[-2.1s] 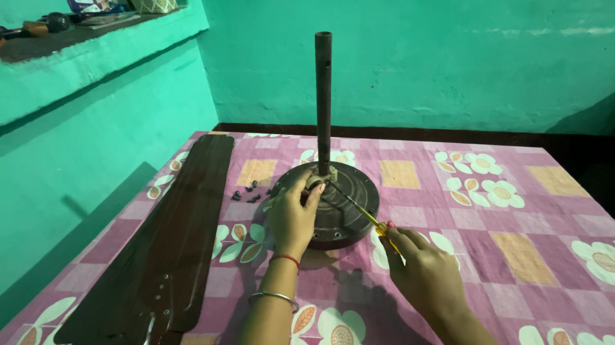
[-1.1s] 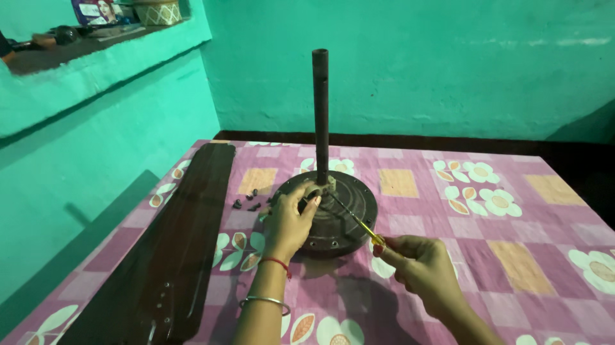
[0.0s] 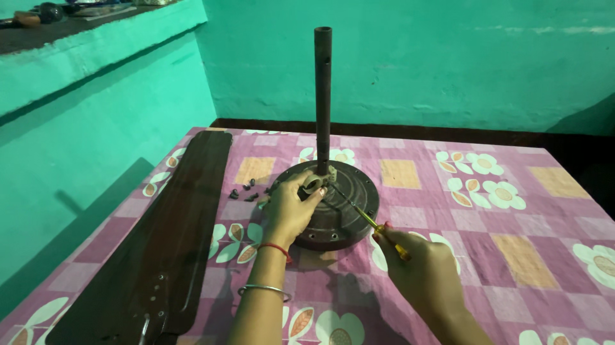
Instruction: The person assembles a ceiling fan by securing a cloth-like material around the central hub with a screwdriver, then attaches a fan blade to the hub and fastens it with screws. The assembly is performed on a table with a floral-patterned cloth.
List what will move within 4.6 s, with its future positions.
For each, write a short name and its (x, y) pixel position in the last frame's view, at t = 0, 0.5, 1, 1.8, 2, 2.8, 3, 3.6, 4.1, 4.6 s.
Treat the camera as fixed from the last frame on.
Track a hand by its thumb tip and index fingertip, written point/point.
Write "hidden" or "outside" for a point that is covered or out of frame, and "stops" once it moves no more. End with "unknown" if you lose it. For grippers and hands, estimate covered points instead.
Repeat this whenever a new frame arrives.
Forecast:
yellow-handled screwdriver: (375, 226) (366, 221) (365, 221) (371, 220) (371, 220) (364, 226) (363, 229) (367, 221) (369, 218) (334, 249)
left hand: (326, 190)/(318, 173) (326, 187)/(317, 170) (323, 189)/(316, 176) (326, 183)/(320, 164) (329, 185)/(324, 174) (329, 184)/(324, 166) (330, 185)/(326, 170) (329, 185)/(325, 171) (331, 192)/(322, 166) (249, 194)/(245, 183)
right hand: (380, 239)/(385, 230) (385, 248)/(383, 226) (378, 242)/(382, 232) (388, 243)/(385, 220) (387, 243)/(387, 220) (375, 239)/(373, 238) (371, 243)/(371, 243) (382, 247)/(380, 224) (383, 241)/(380, 218) (360, 269)/(358, 250)

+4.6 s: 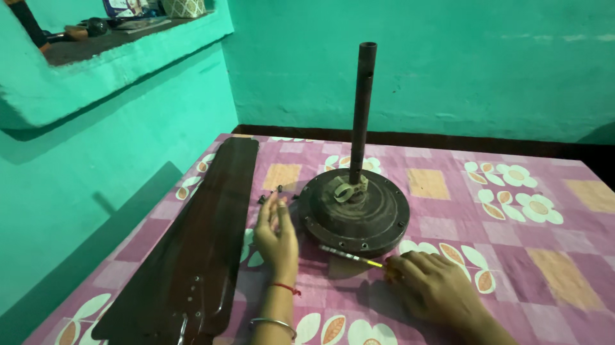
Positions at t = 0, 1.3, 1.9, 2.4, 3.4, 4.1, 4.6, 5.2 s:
yellow-handled screwdriver: (373, 264) (285, 272) stops
left hand: (281, 204)/(276, 193) (258, 191)/(261, 197) (298, 202)/(299, 192) (296, 198)/(296, 193) (301, 217)/(300, 216) (256, 211)/(257, 200) (263, 205)/(261, 197) (257, 203)/(256, 192)
right hand: (393, 284)/(391, 264) (341, 239)/(351, 207) (393, 224)/(408, 209) (397, 220)/(411, 210) (401, 208)/(394, 200) (326, 245)/(323, 226) (283, 203)/(290, 193) (285, 193)/(287, 192)

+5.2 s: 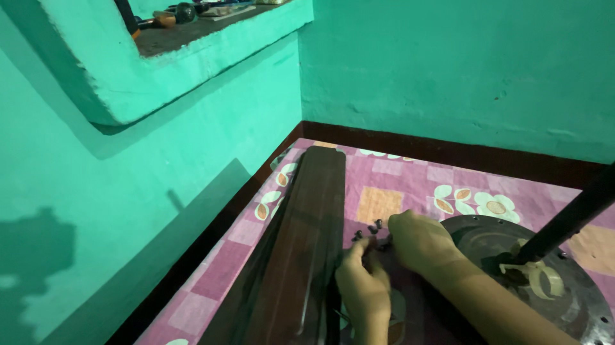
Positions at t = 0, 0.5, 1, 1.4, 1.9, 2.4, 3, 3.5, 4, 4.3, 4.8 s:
long dark bolt: hidden hidden (553, 287) hidden hidden hidden hidden hidden hidden hidden (608, 256)
left hand: (371, 254)/(370, 238) (377, 244)/(376, 238) (397, 244)/(394, 234) (435, 248)/(426, 238) (517, 243)/(507, 234) (530, 249)/(520, 235) (533, 247)/(528, 240) (546, 251)/(547, 253) (564, 267)/(553, 258) (587, 270)/(562, 256) (586, 270)/(557, 259)
right hand: (400, 238)/(400, 236) (399, 258)/(393, 241) (555, 295)/(556, 270) (572, 278)/(579, 256) (574, 278)/(577, 257) (572, 276)/(578, 257) (571, 279)/(576, 257) (573, 280)/(580, 258) (576, 274)/(583, 254) (574, 267)/(587, 248) (609, 263)/(599, 242)

